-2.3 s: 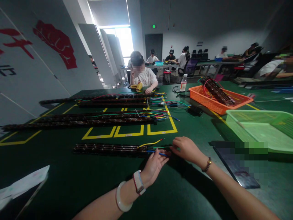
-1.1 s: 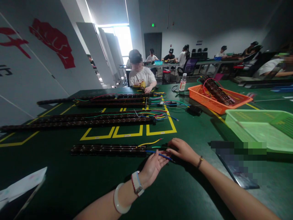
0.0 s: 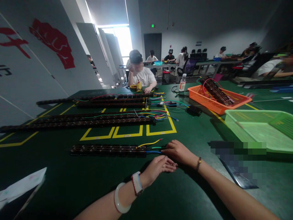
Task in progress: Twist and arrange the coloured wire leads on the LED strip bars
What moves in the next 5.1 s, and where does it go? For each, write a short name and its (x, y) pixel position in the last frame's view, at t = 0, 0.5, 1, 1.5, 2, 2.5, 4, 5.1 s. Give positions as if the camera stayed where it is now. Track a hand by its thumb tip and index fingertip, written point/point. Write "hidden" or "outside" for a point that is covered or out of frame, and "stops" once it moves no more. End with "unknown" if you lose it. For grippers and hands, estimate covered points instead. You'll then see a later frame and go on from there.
left hand: (169, 156)/(174, 163) (169, 157)/(174, 163) (169, 157)/(174, 165) (156, 149)/(167, 152) (156, 149)/(159, 151) (156, 149)/(163, 149) (158, 149)/(163, 151) (157, 146)/(162, 148)
right hand: (166, 154)/(161, 151) (156, 148)/(154, 143) (156, 156)/(157, 154) (156, 151)/(160, 153) (157, 157)/(154, 154) (168, 158)/(167, 155) (166, 145)/(168, 145) (166, 140)/(167, 139)

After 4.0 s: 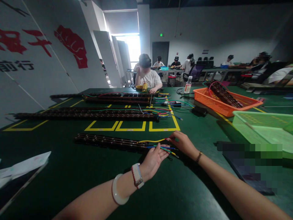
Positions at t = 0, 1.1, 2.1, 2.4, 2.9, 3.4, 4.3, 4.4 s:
left hand: (160, 142)/(166, 145) (159, 140)/(165, 142) (158, 139)/(166, 143) (159, 139)/(165, 145) (158, 140)/(165, 146) (159, 139)/(166, 146) (162, 141)/(170, 146) (165, 143)/(172, 152)
right hand: (168, 140)/(170, 141) (169, 135)/(170, 134) (173, 144)/(175, 146) (172, 136)/(173, 138) (168, 136)/(173, 141) (168, 141)/(175, 143) (172, 147)/(165, 144) (172, 146)/(166, 143)

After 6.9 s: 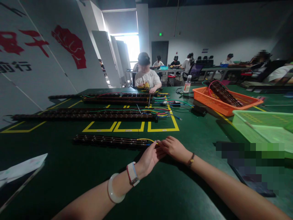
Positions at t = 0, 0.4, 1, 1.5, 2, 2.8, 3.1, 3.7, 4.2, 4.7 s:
right hand: (162, 147)/(157, 143) (159, 153)/(155, 150) (161, 145)/(164, 151) (160, 149)/(162, 156) (161, 147)/(163, 151) (163, 150)/(165, 149) (169, 152)/(166, 152) (165, 150)/(166, 151) (166, 137)/(166, 138) (165, 135)/(164, 136)

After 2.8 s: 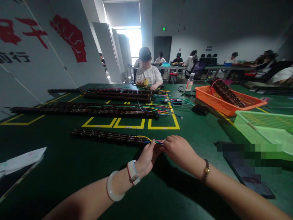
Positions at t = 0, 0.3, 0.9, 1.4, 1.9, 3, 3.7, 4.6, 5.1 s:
right hand: (163, 148)/(165, 147) (168, 150)/(166, 150) (165, 148)/(166, 149) (166, 135)/(166, 136) (165, 133)/(164, 134) (170, 139)/(176, 143) (168, 136)/(173, 138) (166, 136)/(173, 138) (167, 149)/(172, 148)

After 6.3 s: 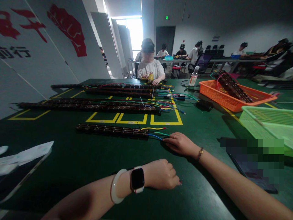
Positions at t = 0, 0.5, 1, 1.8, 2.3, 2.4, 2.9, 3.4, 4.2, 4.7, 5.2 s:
right hand: (168, 145)/(163, 141) (156, 204)/(144, 185) (158, 162)/(151, 152) (159, 139)/(160, 135) (159, 138)/(162, 139) (159, 137)/(162, 139) (159, 137)/(162, 139) (160, 137)/(161, 139) (160, 137)/(161, 139) (159, 138)/(161, 139) (160, 134)/(162, 136)

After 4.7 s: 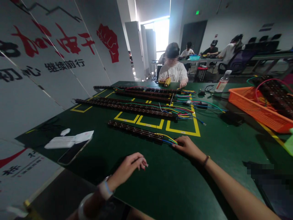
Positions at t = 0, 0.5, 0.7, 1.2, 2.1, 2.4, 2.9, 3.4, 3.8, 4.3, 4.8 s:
left hand: (142, 157)/(145, 162) (175, 142)/(183, 148) (174, 137)/(180, 141) (175, 137)/(178, 138) (175, 136)/(182, 138) (174, 136)/(182, 138) (174, 136)/(181, 141) (173, 135)/(180, 141) (172, 134)/(178, 139) (172, 133)/(179, 139) (172, 134)/(178, 143)
right hand: (173, 145)/(174, 147) (174, 142)/(175, 144) (176, 142)/(175, 144) (176, 145)/(173, 142) (183, 149)/(184, 147) (183, 147)/(183, 147) (186, 135)/(185, 136) (181, 133)/(181, 133) (186, 147)/(189, 149) (187, 146)/(189, 150) (186, 135)/(191, 139)

